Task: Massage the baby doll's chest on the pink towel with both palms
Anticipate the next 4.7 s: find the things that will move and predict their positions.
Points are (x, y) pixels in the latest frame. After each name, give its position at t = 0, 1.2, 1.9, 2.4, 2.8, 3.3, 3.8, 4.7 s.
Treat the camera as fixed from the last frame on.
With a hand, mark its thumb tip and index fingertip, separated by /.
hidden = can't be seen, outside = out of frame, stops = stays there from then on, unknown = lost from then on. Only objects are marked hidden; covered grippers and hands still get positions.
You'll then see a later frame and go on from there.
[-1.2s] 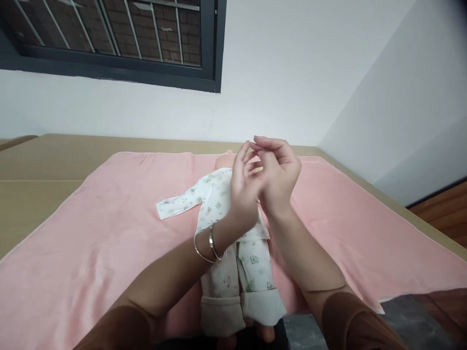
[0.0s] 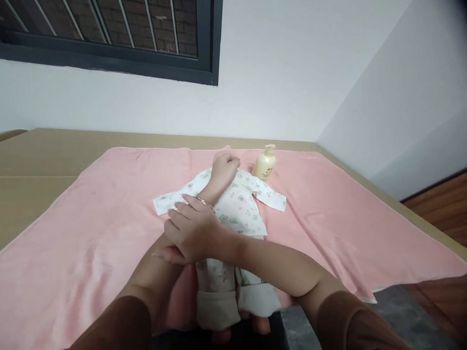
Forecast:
left hand: (239, 164)/(242, 166) (249, 161)/(246, 145) (324, 259)/(301, 239) (310, 239)/(293, 232) (312, 173)/(312, 168) (257, 131)/(268, 130) (224, 133)/(244, 117) (205, 125)/(237, 137)
right hand: (157, 256)/(172, 230) (295, 135)/(282, 151) (233, 152)/(231, 165) (235, 149)/(235, 161) unknown

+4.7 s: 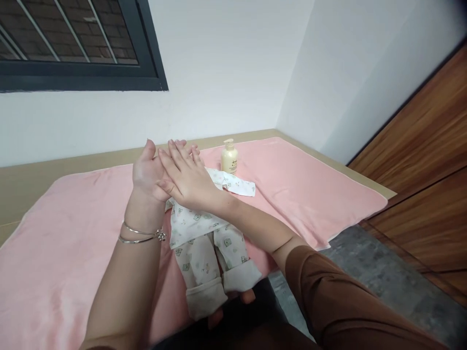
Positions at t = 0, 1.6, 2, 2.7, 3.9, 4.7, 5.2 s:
left hand: (150, 139)/(188, 143) (176, 152)/(178, 135) (184, 168)/(188, 162) (193, 186)/(197, 176) (190, 183)/(187, 176) (204, 188)/(199, 173) (261, 221)/(264, 207)

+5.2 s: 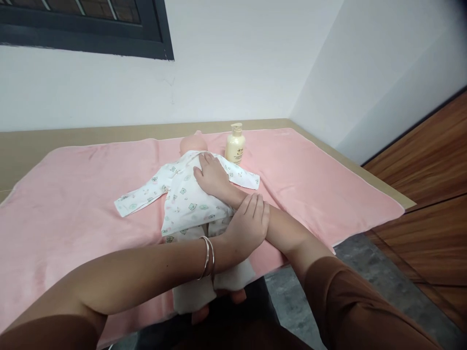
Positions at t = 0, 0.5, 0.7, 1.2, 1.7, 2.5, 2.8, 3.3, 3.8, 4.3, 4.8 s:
left hand: (261, 219)/(266, 203) (258, 232)/(266, 205) (234, 193)/(235, 176) (187, 163)/(190, 157) (191, 165)/(191, 157) (190, 165)/(191, 160) (191, 166)/(189, 159) (189, 169)/(189, 161) (190, 169)/(190, 163) (194, 171)/(191, 163) (195, 171)/(193, 164)
right hand: (196, 168)/(200, 156) (196, 168)/(200, 157) (197, 169)/(199, 156) (195, 169)/(200, 157) (194, 173)/(197, 158) (196, 168)/(200, 156) (196, 171)/(201, 158) (196, 171)/(200, 159) (139, 278)/(118, 248) (139, 279)/(120, 258) (145, 286)/(119, 259)

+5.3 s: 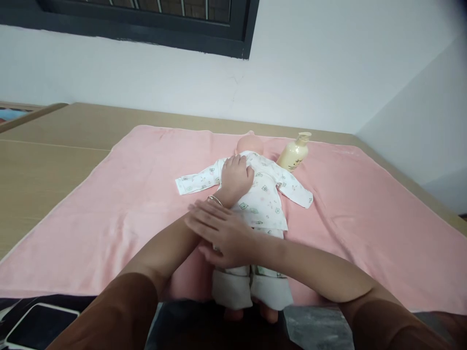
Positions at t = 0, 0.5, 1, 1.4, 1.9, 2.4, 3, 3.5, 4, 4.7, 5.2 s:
left hand: (248, 166)/(247, 160) (249, 167)/(246, 158) (250, 167)/(245, 156) (249, 166)/(244, 157) (243, 164)/(247, 158) (243, 165)/(247, 158) (243, 167)/(247, 160) (265, 117)/(281, 123) (283, 129)/(291, 131) (300, 160)/(297, 129) (305, 174)/(309, 136)
right hand: (204, 242)/(187, 218) (256, 162)/(254, 161) (258, 165)/(256, 169) (259, 169)/(256, 171) (263, 163)/(262, 150) (260, 161)/(257, 148) (252, 166)/(250, 155) (309, 129)/(316, 106) (296, 129)/(292, 120) (295, 136)/(262, 120) unknown

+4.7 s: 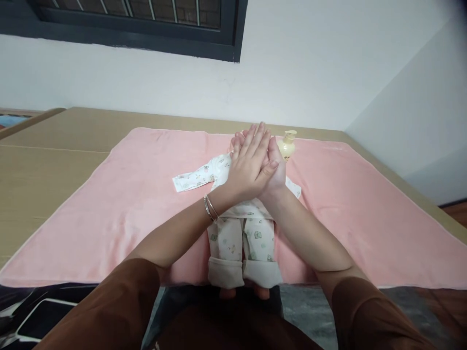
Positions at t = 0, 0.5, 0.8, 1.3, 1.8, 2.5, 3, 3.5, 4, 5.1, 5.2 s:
left hand: (276, 156)/(274, 130) (281, 168)/(285, 135) (251, 151)/(249, 131) (237, 165)/(241, 156) (238, 165)/(241, 156) (238, 166)/(235, 152) (237, 163)/(231, 155) (237, 163)/(234, 154) (237, 161)/(234, 153) (235, 160)/(232, 158) (234, 159)/(230, 157)

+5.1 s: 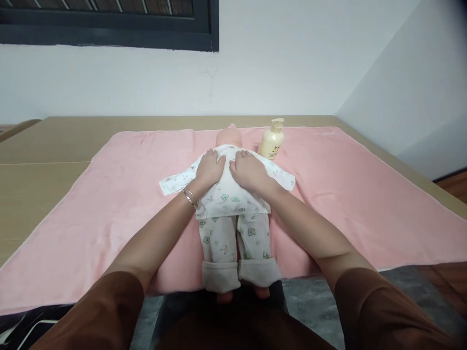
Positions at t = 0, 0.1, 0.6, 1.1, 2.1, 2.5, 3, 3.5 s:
left hand: (223, 156)/(221, 154) (223, 155)/(219, 154) (219, 156)/(220, 149) (222, 155)/(226, 152) (216, 150)/(221, 150) (199, 142)/(206, 137) (178, 133)/(183, 121) (165, 123)/(168, 112)
right hand: (232, 160)/(238, 153) (231, 162)/(236, 154) (229, 158)/(232, 148) (230, 163)/(232, 153) (226, 159)/(229, 146) (223, 164)/(225, 149) (150, 271)/(118, 264) (127, 278)/(106, 254)

